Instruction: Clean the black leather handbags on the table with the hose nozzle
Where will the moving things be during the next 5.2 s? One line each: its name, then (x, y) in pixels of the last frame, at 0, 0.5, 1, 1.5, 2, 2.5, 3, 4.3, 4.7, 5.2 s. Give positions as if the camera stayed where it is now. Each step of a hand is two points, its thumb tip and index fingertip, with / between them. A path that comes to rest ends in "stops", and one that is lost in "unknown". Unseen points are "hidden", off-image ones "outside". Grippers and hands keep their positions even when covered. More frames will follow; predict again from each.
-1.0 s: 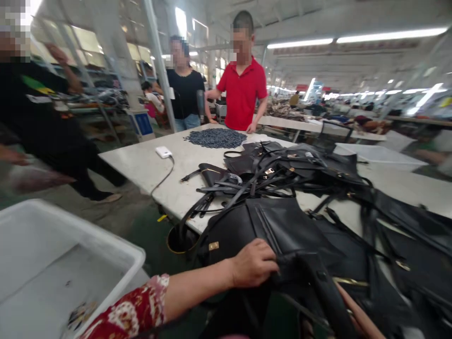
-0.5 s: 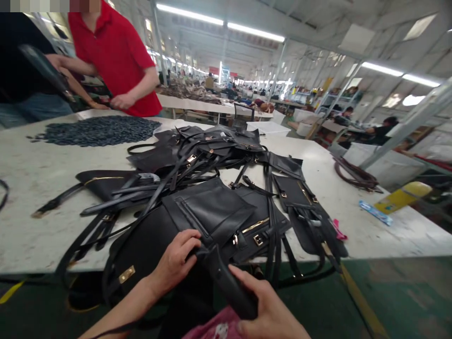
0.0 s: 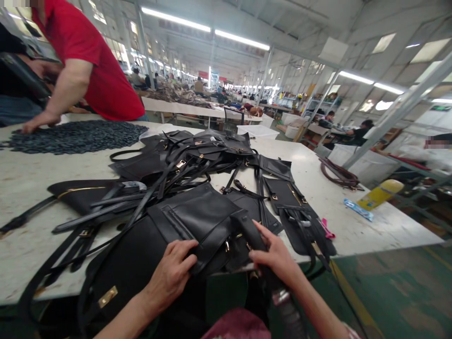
black hose nozzle: (256, 243) (240, 210) (289, 205) (292, 251) (273, 262) (232, 240) (255, 226) (228, 203) (241, 197) (248, 200)
black leather handbag with gold zipper: (189, 231) (188, 229) (195, 231) (203, 233) (209, 235) (206, 234) (200, 245) (207, 259) (206, 258) (209, 234)
left hand: (182, 266)/(195, 265) (188, 252)/(195, 251) unknown
right hand: (252, 255)/(253, 221) (234, 210)/(233, 195) (286, 218)/(290, 190) (292, 276)/(292, 236) (280, 287)/(267, 246) (242, 263)/(226, 227) (251, 238)/(247, 211) (224, 204)/(219, 199) (237, 198)/(232, 185) (244, 203)/(247, 186)

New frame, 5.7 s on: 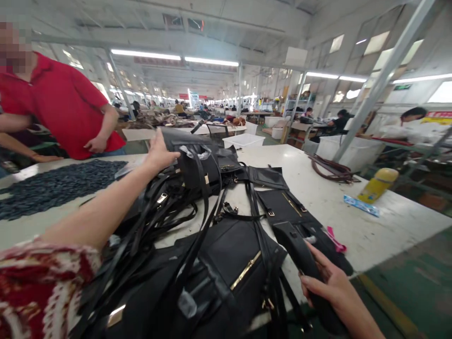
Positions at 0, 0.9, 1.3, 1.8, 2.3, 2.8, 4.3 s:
black hose nozzle: (302, 259) outside outside outside (312, 312) (281, 268) (247, 246)
black leather handbag with gold zipper: (201, 233) (200, 174) stops
black leather handbag with gold zipper: (212, 273) (212, 273) (212, 273) (212, 273) (212, 273) (212, 273) (179, 314)
right hand: (302, 274)/(304, 242) outside/(249, 325) outside outside/(268, 337) outside/(306, 284) (283, 274)/(275, 244) (245, 248)/(237, 236)

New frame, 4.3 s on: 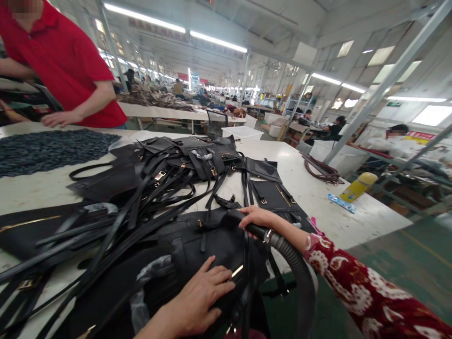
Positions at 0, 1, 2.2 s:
black hose nozzle: (244, 221) (164, 250) (284, 262)
black leather handbag with gold zipper: (191, 259) (162, 278) (202, 332)
left hand: (216, 315)/(240, 292) (213, 317)/(229, 285) (175, 304)/(180, 286)
right hand: (243, 222)/(235, 213) (161, 266)/(151, 239) (287, 287)/(278, 245)

